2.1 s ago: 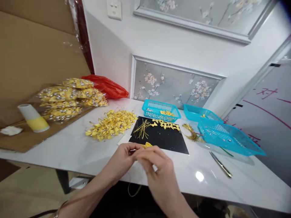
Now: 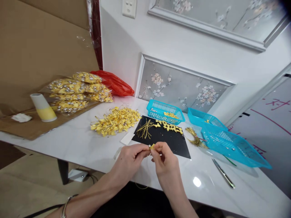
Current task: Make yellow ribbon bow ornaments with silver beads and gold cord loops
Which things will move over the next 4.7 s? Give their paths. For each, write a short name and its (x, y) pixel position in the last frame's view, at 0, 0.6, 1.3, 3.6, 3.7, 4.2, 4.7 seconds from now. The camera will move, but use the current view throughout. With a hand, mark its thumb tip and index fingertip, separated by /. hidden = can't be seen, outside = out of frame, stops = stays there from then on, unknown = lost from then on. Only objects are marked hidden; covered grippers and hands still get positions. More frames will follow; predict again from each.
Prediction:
yellow bow ornament with bead and gold loop: (152, 148) (151, 151) (149, 143) (139, 144) (139, 144) (146, 149) (146, 153)
needle with yellow thread: (142, 186) (166, 145) (172, 146) hidden hidden hidden hidden
left hand: (150, 151)/(153, 155) (152, 149)/(145, 157) (152, 145)/(138, 149) (143, 147)/(145, 141) (144, 147)/(145, 142) (149, 154)/(152, 150) (150, 161)/(149, 153)
right hand: (153, 149)/(152, 150) (186, 135)/(190, 131) (200, 139)/(207, 135) unknown

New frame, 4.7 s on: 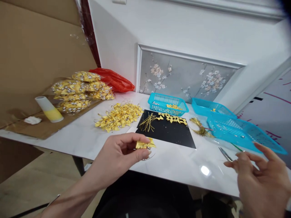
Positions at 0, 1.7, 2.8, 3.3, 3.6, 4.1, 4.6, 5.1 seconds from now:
yellow bow ornament with bead and gold loop: (145, 145) (138, 136) (141, 140) (142, 139) (145, 139) (149, 141) stops
metal thread snips: (227, 156) (154, 160) (145, 147) (163, 140) (204, 151) (210, 158) stops
left hand: (150, 152)/(149, 145) (140, 142)/(141, 134) (143, 145)/(145, 138) (145, 143)/(143, 135) (143, 141)/(141, 132) (148, 142)/(147, 135) (152, 146)/(151, 136) (149, 144)/(150, 133)
right hand: (233, 153)/(254, 143) (154, 163)/(149, 161) (151, 154)/(142, 151) (169, 147)/(162, 142) (205, 151)/(204, 149) (172, 141)/(167, 137) (153, 143)/(155, 150) (157, 144)/(156, 154)

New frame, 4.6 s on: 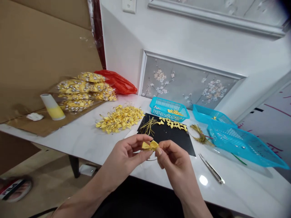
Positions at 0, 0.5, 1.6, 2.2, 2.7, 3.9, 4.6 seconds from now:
yellow bow ornament with bead and gold loop: (151, 147) (151, 147) (152, 148) (144, 140) (143, 140) (142, 140) (152, 156)
metal thread snips: (212, 168) (212, 168) hidden (151, 156) (148, 149) (194, 149) (206, 165)
left hand: (154, 151)/(153, 141) (151, 148)/(152, 137) (153, 145)/(154, 149) (146, 140)/(145, 143) (143, 140)/(143, 141) (142, 138)/(140, 141) (156, 150)/(157, 146)
right hand: (156, 148)/(156, 155) (159, 149)/(157, 160) (201, 155)/(201, 153) (158, 160)/(147, 165) (150, 156)/(143, 156) (196, 156)/(193, 150) (158, 153)/(152, 148)

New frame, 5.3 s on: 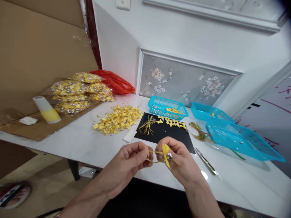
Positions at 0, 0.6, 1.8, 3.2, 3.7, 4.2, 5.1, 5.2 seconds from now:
yellow bow ornament with bead and gold loop: (166, 155) (164, 155) (122, 156) (91, 126) stops
needle with yellow thread: hidden hidden hidden hidden (147, 158) (150, 159) (157, 162) (163, 157)
left hand: (152, 152)/(149, 161) (150, 151)/(149, 146) (125, 149)/(124, 155) (86, 129)/(88, 128) (143, 147)/(138, 145) (130, 148)/(131, 151) (131, 147)/(131, 142) (131, 147)/(131, 141)
right hand: (161, 148)/(161, 152) (159, 150)/(160, 151) (130, 148)/(129, 152) (177, 151)/(175, 155) (208, 161)/(202, 165) (161, 162)/(158, 167) (165, 157)/(167, 165) (167, 153)/(169, 162)

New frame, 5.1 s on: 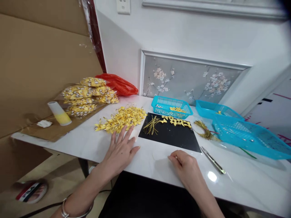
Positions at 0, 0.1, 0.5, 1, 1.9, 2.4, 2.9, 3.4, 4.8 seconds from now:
needle with yellow thread: (162, 159) (168, 154) (169, 148) (163, 142) (161, 155) (159, 162) (159, 161) (164, 160) hidden
left hand: (137, 145)/(137, 141) (137, 145)/(137, 140) (148, 143)/(153, 142) (157, 152)/(159, 156) (143, 150)/(144, 154) (149, 157)/(152, 162) (146, 153)/(134, 157) (145, 159)/(135, 159) (157, 149)/(150, 151)
right hand: (170, 155)/(172, 163) (171, 151)/(174, 159) (171, 133)/(172, 142) (170, 124)/(173, 133) (163, 165)/(166, 181) (164, 159)/(164, 175) (171, 155)/(171, 167) (184, 157)/(182, 163) (207, 125)/(207, 130)

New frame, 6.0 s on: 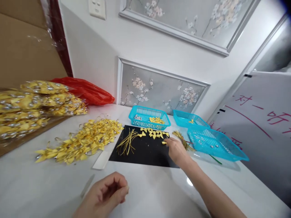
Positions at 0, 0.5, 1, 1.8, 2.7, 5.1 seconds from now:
right hand: (167, 147)/(164, 142) (161, 166)/(162, 169) (155, 129)/(155, 126) (154, 125)/(154, 123) (150, 122)/(150, 120) (136, 130)/(137, 133)

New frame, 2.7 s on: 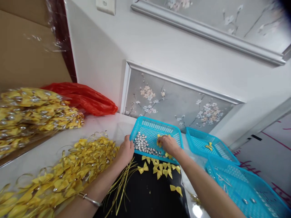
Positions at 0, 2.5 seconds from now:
right hand: (159, 145)/(159, 141) (140, 164)/(141, 167)

